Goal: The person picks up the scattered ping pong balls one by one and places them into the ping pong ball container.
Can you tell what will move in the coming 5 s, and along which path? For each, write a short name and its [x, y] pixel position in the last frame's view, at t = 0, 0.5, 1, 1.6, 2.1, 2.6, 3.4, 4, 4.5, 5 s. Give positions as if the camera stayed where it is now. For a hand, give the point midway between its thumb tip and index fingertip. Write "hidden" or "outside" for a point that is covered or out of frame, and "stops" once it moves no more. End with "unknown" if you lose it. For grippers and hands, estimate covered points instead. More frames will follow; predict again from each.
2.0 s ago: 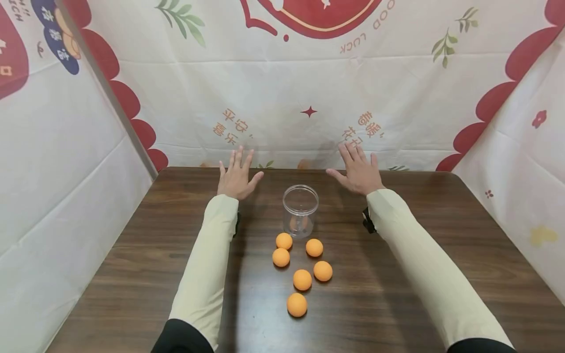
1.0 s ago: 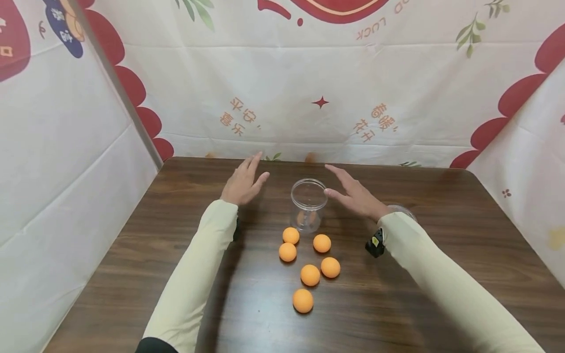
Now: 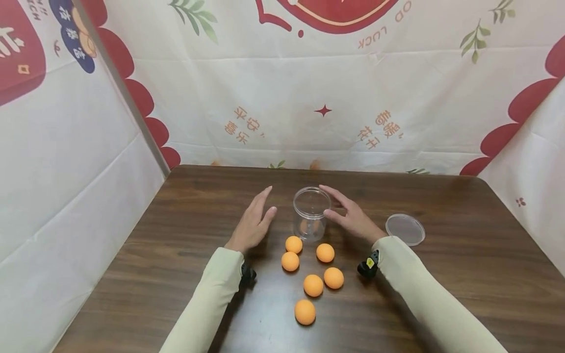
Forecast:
orange ping pong ball: [290, 262] [290, 262] [290, 262] [290, 262] [290, 260] [291, 259] [292, 257] [296, 234] [306, 209] [312, 196]
left hand: [283, 196] [291, 211] [293, 228] [300, 251] [301, 264] [306, 262] [306, 259] [310, 235] [318, 211] [324, 197]

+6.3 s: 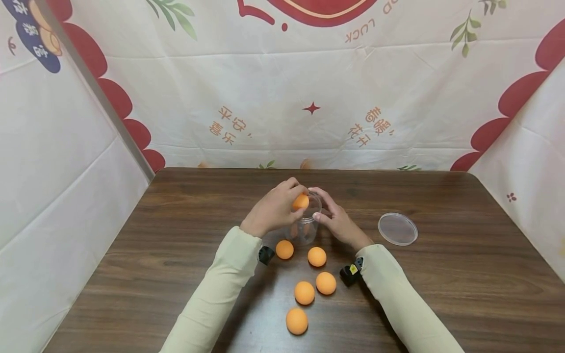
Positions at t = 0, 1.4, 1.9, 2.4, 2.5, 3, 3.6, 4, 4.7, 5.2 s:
orange ping pong ball: [300, 203] [295, 220] stops
left hand: [314, 203] [311, 204] [296, 207] [290, 230] [291, 234] [300, 247] [300, 250] [299, 255] [297, 254] [292, 246]

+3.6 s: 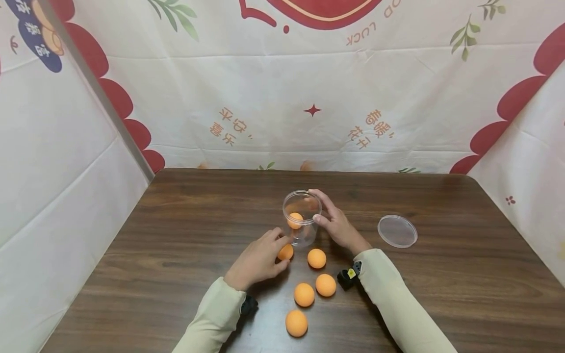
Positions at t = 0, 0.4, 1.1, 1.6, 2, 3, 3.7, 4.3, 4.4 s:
orange ping pong ball: [285, 252] [286, 254] [283, 253] [280, 245] [276, 233] [285, 214] [293, 204] stops
left hand: [300, 252] [299, 256] [297, 255] [292, 247] [290, 234] [299, 215] [306, 204] stops

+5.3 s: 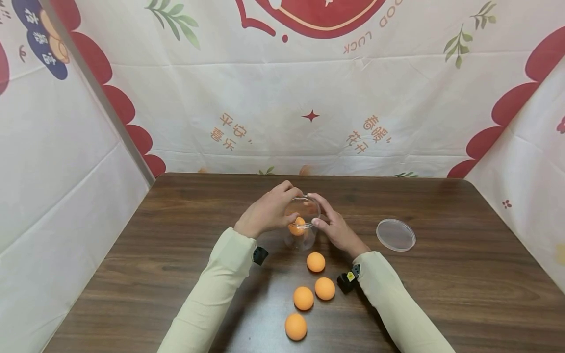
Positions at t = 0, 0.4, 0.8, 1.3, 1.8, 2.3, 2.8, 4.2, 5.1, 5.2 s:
left hand: [309, 208] [309, 208] [309, 210] [307, 218] [305, 237] [309, 275] [313, 283] [313, 314] [314, 323] [314, 323]

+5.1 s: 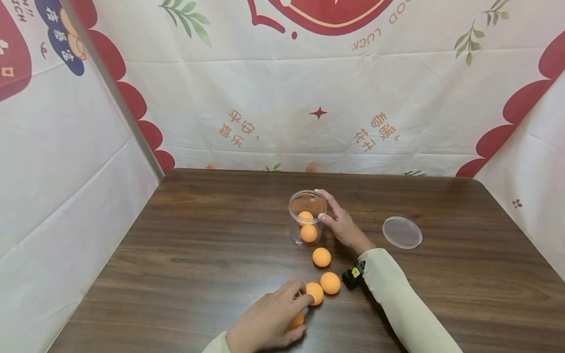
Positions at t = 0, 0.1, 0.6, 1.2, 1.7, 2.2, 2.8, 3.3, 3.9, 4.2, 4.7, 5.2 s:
orange ping pong ball: [295, 319] [295, 319] [294, 318] [296, 318] [293, 313] [291, 300] [290, 276] [290, 260] [293, 231] [294, 221] [299, 204] [302, 200]
left hand: [319, 316] [319, 316] [318, 318] [314, 324] [311, 318] [308, 303] [306, 280] [307, 264] [310, 234] [311, 225] [315, 208] [317, 204]

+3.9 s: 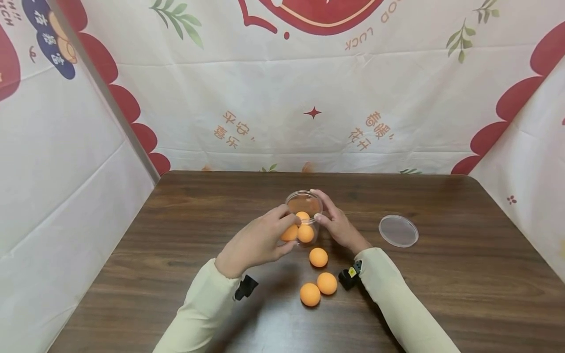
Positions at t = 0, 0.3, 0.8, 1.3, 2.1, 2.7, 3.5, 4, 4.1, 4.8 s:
orange ping pong ball: [289, 231] [290, 222] [295, 205] [297, 201] [300, 201] [308, 218] stops
left hand: [306, 235] [307, 225] [310, 209] [312, 205] [317, 205] [316, 206] [316, 203] [307, 205] stops

